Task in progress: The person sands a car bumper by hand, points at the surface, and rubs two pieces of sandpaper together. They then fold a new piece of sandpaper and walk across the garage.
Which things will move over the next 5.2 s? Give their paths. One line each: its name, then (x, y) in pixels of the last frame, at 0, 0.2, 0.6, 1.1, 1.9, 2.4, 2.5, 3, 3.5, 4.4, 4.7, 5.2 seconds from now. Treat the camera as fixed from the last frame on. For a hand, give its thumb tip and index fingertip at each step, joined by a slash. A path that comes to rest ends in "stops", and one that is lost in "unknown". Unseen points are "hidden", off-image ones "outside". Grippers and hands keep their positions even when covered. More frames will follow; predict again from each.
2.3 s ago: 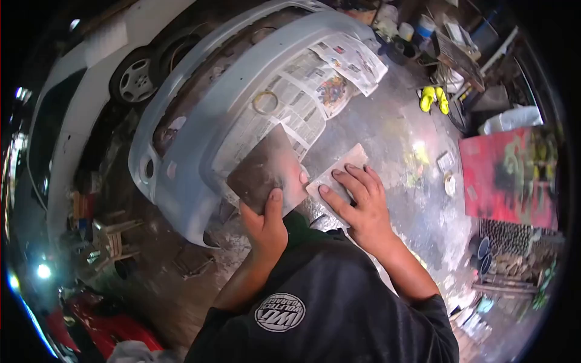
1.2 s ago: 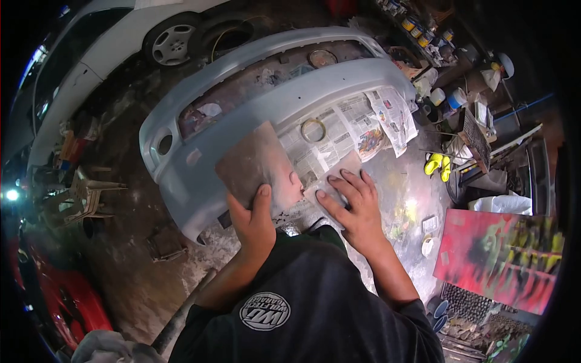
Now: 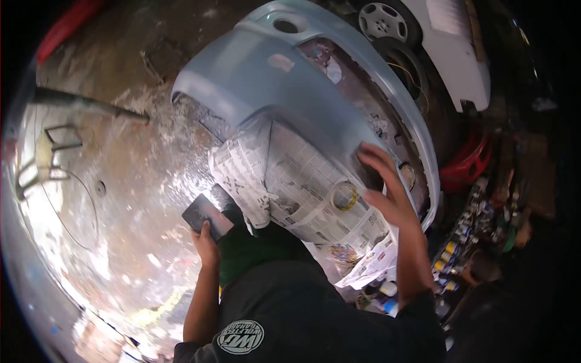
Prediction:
dark metal putty spreader with pink filler blob: (208, 218) (222, 236) (227, 245) (223, 247) (225, 247) (226, 247) stops
silver metal putty spreader with pink edge: (367, 169) (337, 132) (309, 112) (306, 105) (322, 113) (310, 114) (310, 114) (313, 119) (307, 116) (302, 104) (292, 103) (305, 99)
left hand: (206, 222)/(203, 218) (220, 238)/(217, 234) (225, 249)/(223, 246) (221, 250)/(220, 248) (224, 251)/(222, 247) (225, 252)/(223, 248) (225, 252)/(223, 248) (225, 252)/(223, 248) (225, 253)/(223, 248) (228, 250)/(225, 246) stops
right hand: (366, 198)/(361, 158) (341, 162)/(333, 137) (320, 132)/(307, 116) (318, 127)/(304, 114) (320, 137)/(313, 117) (308, 139)/(300, 122) (307, 139)/(299, 123) (314, 145)/(302, 130) (315, 137)/(304, 118) (310, 125)/(297, 110) (301, 125)/(288, 110) (309, 124)/(299, 108)

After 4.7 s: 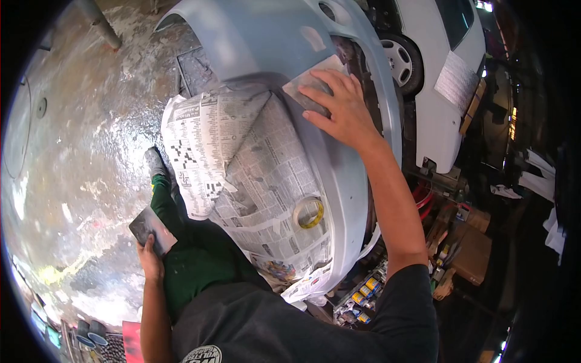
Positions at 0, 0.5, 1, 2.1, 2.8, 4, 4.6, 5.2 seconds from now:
dark metal putty spreader with pink filler blob: (153, 231) (154, 231) (152, 232) (151, 235) (149, 226) (128, 221) (137, 228) (144, 218)
silver metal putty spreader with pink edge: (315, 84) (336, 88) (326, 88) (312, 85) (261, 248) (168, 233) hidden hidden
left hand: (151, 235)/(148, 228) (151, 234)/(149, 228) (150, 237)/(149, 231) (149, 239)/(147, 233) (147, 228)/(149, 223) (130, 222)/(128, 219) (139, 223)/(135, 219) (146, 216)/(142, 211)
right hand: (312, 115)/(306, 91) (323, 119)/(322, 95) (316, 125)/(309, 103) (310, 114)/(308, 88) (299, 288)/(268, 246) (169, 238)/(169, 230) (172, 239)/(174, 229) (188, 235)/(201, 222)

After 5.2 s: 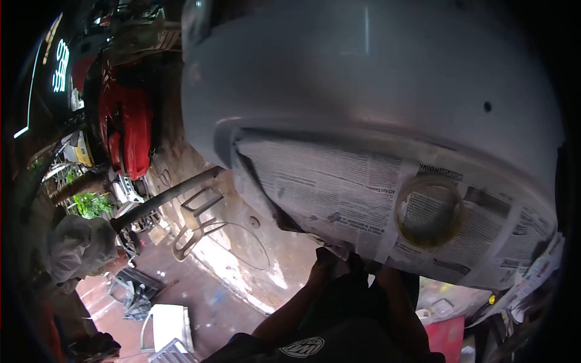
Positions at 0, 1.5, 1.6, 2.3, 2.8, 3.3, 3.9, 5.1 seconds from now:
dark metal putty spreader with pink filler blob: (333, 262) (250, 225) (248, 225) (265, 242) (269, 249) (245, 253) (180, 238) (117, 143)
silver metal putty spreader with pink edge: hidden (277, 217) (277, 217) (295, 217) (302, 229) (278, 260) (185, 210) (120, 103)
left hand: (332, 261)/(332, 256) (245, 226)/(251, 223) (244, 225)/(250, 224) (259, 242)/(264, 239) (265, 251)/(270, 246) (241, 257)/(247, 251) (171, 243)/(186, 223) (108, 151)/(114, 131)
right hand: (372, 264)/(382, 243) (274, 221)/(280, 221) (273, 220)/(280, 220) (292, 222)/(299, 220) (300, 237)/(306, 231) (276, 268)/(283, 253) (189, 226)/(190, 208) (203, 159)/(256, 133)

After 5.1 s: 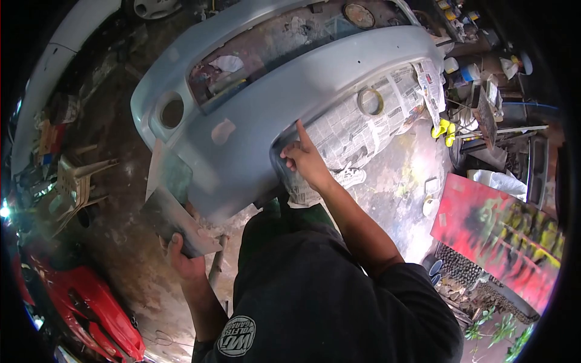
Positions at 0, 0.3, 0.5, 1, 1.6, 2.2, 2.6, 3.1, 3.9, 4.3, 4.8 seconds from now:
dark metal putty spreader with pink filler blob: (180, 223) (176, 222) (175, 220) (172, 218) (176, 223) (172, 228) (173, 233) (163, 238) (181, 229) (248, 240) (235, 196)
silver metal putty spreader with pink edge: (169, 176) (164, 176) (164, 171) (161, 166) (168, 170) (163, 178) (160, 187) (146, 202) (167, 198) (239, 200) (262, 206)
left hand: (174, 238)/(165, 217) (171, 238)/(160, 217) (169, 236)/(159, 215) (166, 233)/(156, 211) (171, 236)/(164, 213) (170, 243)/(160, 219) (171, 248)/(160, 224) (163, 250)/(156, 232) (179, 240)/(177, 225) (238, 249)/(242, 231) (228, 202)/(234, 187)
right hand: (291, 151)/(301, 125) (295, 140)/(304, 122) (289, 137)/(300, 120) (293, 139)/(308, 119) (282, 148)/(303, 121) (288, 149)/(298, 125) (272, 184)/(265, 151) (275, 225)/(264, 207) (266, 241)/(261, 227) (265, 200)/(247, 190) (286, 241)/(259, 230)

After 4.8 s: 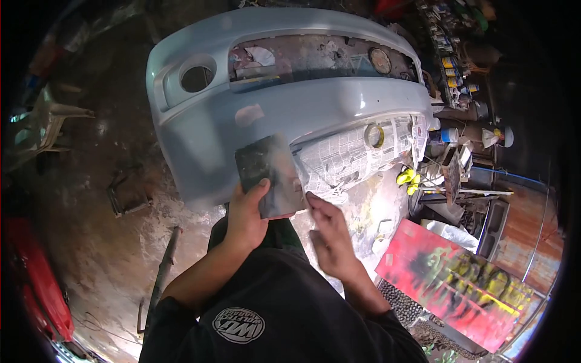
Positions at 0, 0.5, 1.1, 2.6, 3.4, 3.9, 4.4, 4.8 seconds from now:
dark metal putty spreader with pink filler blob: (271, 177) (274, 169) (177, 149) (226, 260) (224, 261) (219, 257) (222, 248) (227, 240)
silver metal putty spreader with pink edge: (304, 192) (339, 190) (347, 215) (297, 142) (296, 142) (323, 145) (361, 175) (393, 178)
left hand: (265, 181)/(268, 169) (277, 186)/(269, 171) (176, 161)/(159, 154) (227, 264)/(222, 263) (226, 265)/(219, 263) (224, 261)/(219, 258) (228, 254)/(218, 248) (234, 247)/(224, 243)
right hand: (312, 232)/(306, 213) (333, 219)/(318, 204) (400, 206)/(353, 184) (309, 169)/(295, 160) (309, 169)/(294, 161) (331, 175)/(320, 157) (362, 200)/(353, 169) (424, 176)/(391, 152)

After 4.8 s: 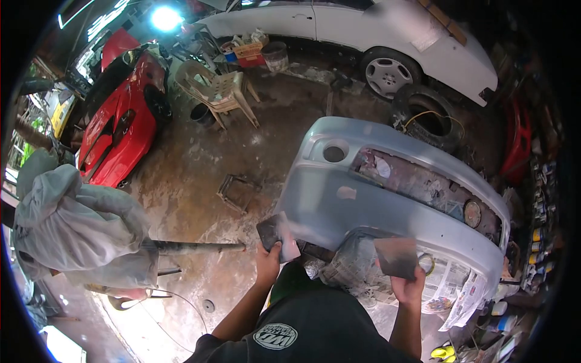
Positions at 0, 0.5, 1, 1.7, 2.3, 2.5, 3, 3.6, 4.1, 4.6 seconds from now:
dark metal putty spreader with pink filler blob: (278, 238) (272, 243) (275, 243) (276, 241) (283, 237) (280, 238) (282, 236) (295, 184) (277, 180) (281, 180)
silver metal putty spreader with pink edge: (397, 257) (401, 256) (397, 256) (395, 250) (399, 259) (397, 258) (387, 272) (351, 275) (319, 267) (311, 264)
left hand: (278, 244)/(275, 238) (273, 249)/(270, 242) (275, 249)/(273, 242) (277, 246)/(276, 239) (284, 243)/(281, 236) (280, 244)/(277, 236) (281, 241)/(277, 233) (289, 185)/(288, 180) (270, 180)/(273, 179) (274, 180)/(277, 179)
right hand: (421, 266)/(406, 240) (435, 256)/(416, 234) (429, 253)/(407, 233) (428, 247)/(400, 229) (431, 259)/(407, 238) (430, 259)/(408, 239) (420, 273)/(397, 256) (358, 277)/(352, 275) (315, 271)/(322, 265) (305, 268)/(315, 264)

